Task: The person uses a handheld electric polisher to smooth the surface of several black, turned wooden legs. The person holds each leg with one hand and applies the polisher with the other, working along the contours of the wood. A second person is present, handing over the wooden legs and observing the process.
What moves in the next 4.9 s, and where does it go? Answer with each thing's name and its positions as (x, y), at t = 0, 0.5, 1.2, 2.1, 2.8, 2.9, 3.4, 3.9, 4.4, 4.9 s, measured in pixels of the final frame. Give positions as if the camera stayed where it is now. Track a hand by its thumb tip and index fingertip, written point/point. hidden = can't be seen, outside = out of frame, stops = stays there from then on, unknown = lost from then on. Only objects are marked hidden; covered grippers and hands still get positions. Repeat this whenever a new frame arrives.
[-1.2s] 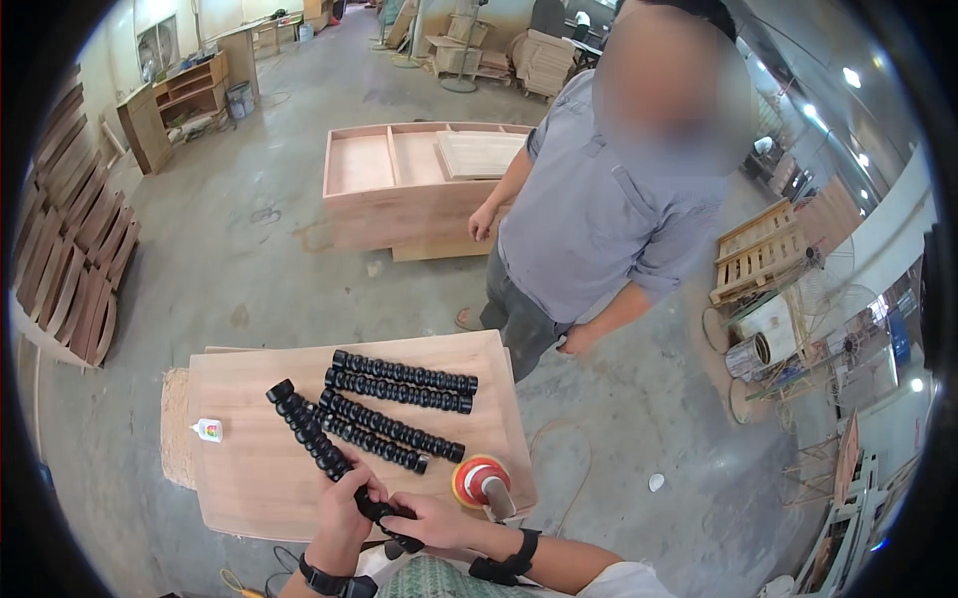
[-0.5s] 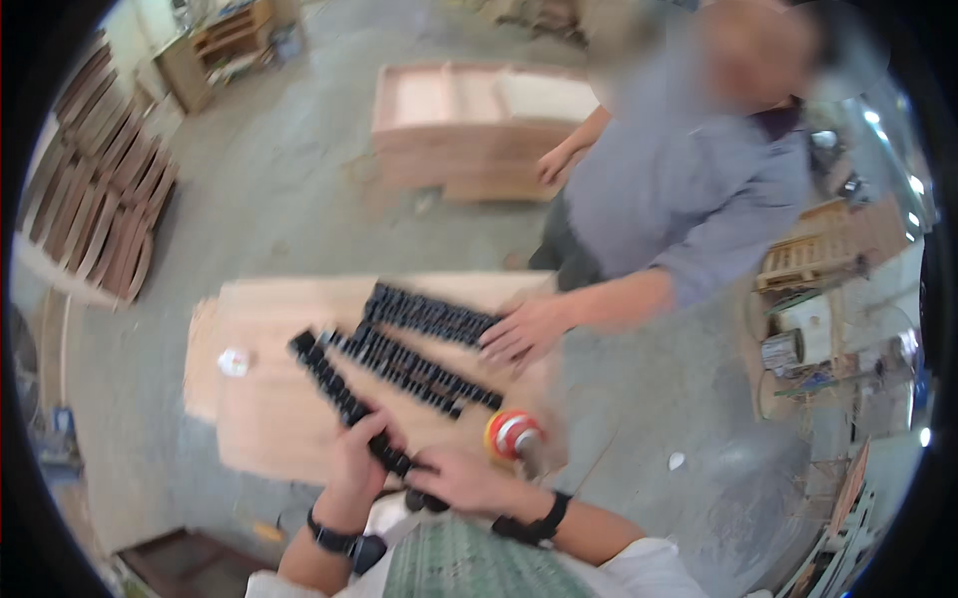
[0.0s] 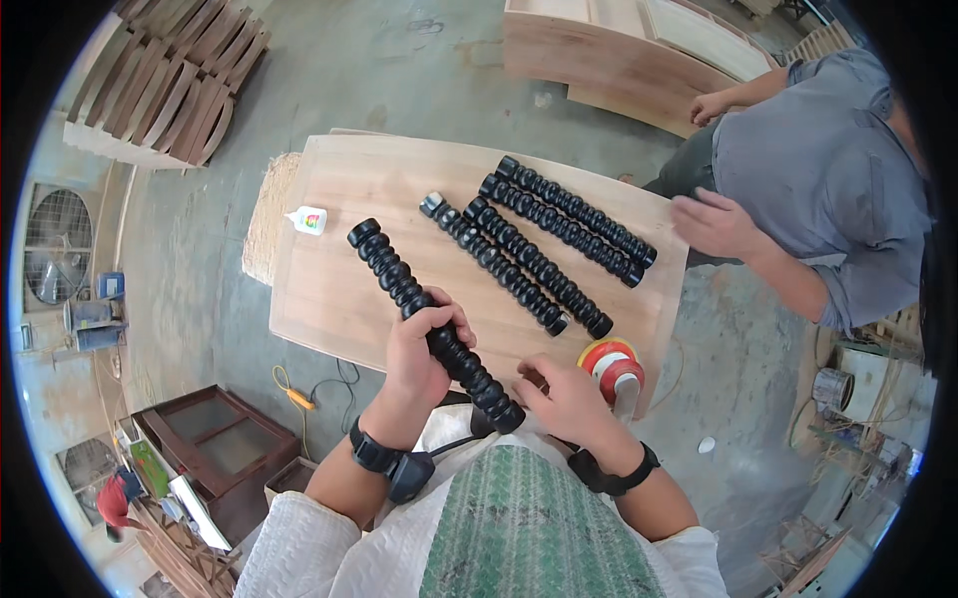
black turned wooden leg: (436, 327) (433, 325) (442, 305) (427, 305) hidden hidden hidden hidden (476, 307) hidden
left hand: (445, 309)/(440, 299) (436, 302)/(435, 296) (450, 287)/(450, 281) (427, 276)/(431, 284) (520, 269)/(522, 272) (530, 275)/(533, 278) (546, 281)/(549, 282) (503, 265)/(508, 264) (465, 301)/(461, 285) (498, 286)/(505, 285)
right hand: (519, 385)/(524, 370) (577, 352)/(587, 335) (646, 322)/(671, 258) (568, 316)/(574, 297) (548, 278)/(566, 258) (548, 277)/(567, 258) (553, 296)/(562, 287) (517, 319)/(530, 299) (529, 329)/(547, 301) (522, 322)/(554, 302)

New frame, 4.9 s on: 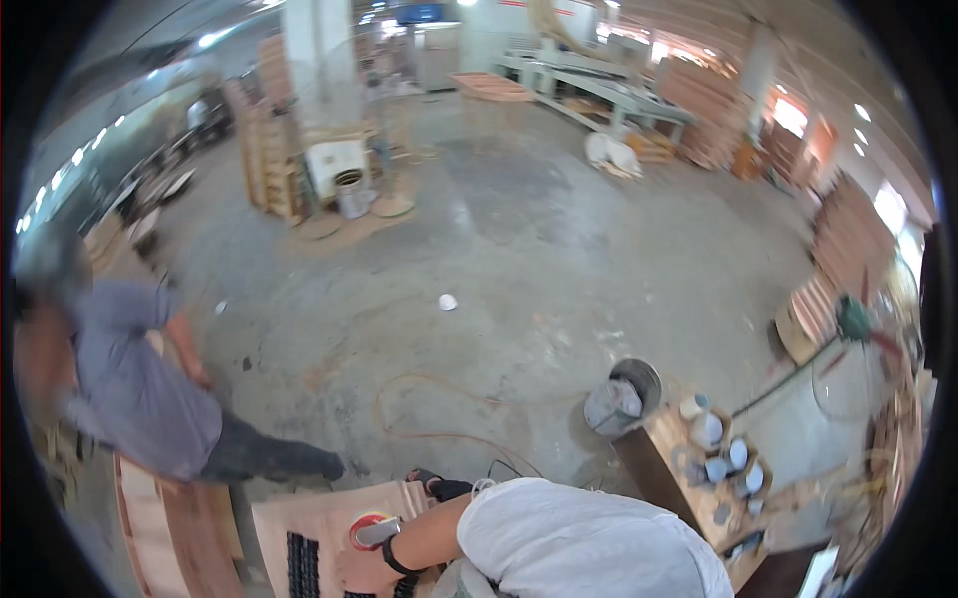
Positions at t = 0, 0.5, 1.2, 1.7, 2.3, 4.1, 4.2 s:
red and yellow handheld polisher: (374, 532) (374, 532) (394, 523) (371, 527) hidden hidden hidden
left hand: outside (366, 565)/(372, 570) (409, 539)/(382, 523) (382, 523)/(353, 523) (483, 384)/(467, 381) (715, 203)/(712, 204) (716, 204)/(713, 205)
right hand: (382, 593)/(359, 579) (752, 250)/(765, 247) (606, 427)/(607, 431) (623, 426)/(618, 422) (658, 378)/(657, 384) (768, 243)/(766, 247) (768, 242)/(766, 245)

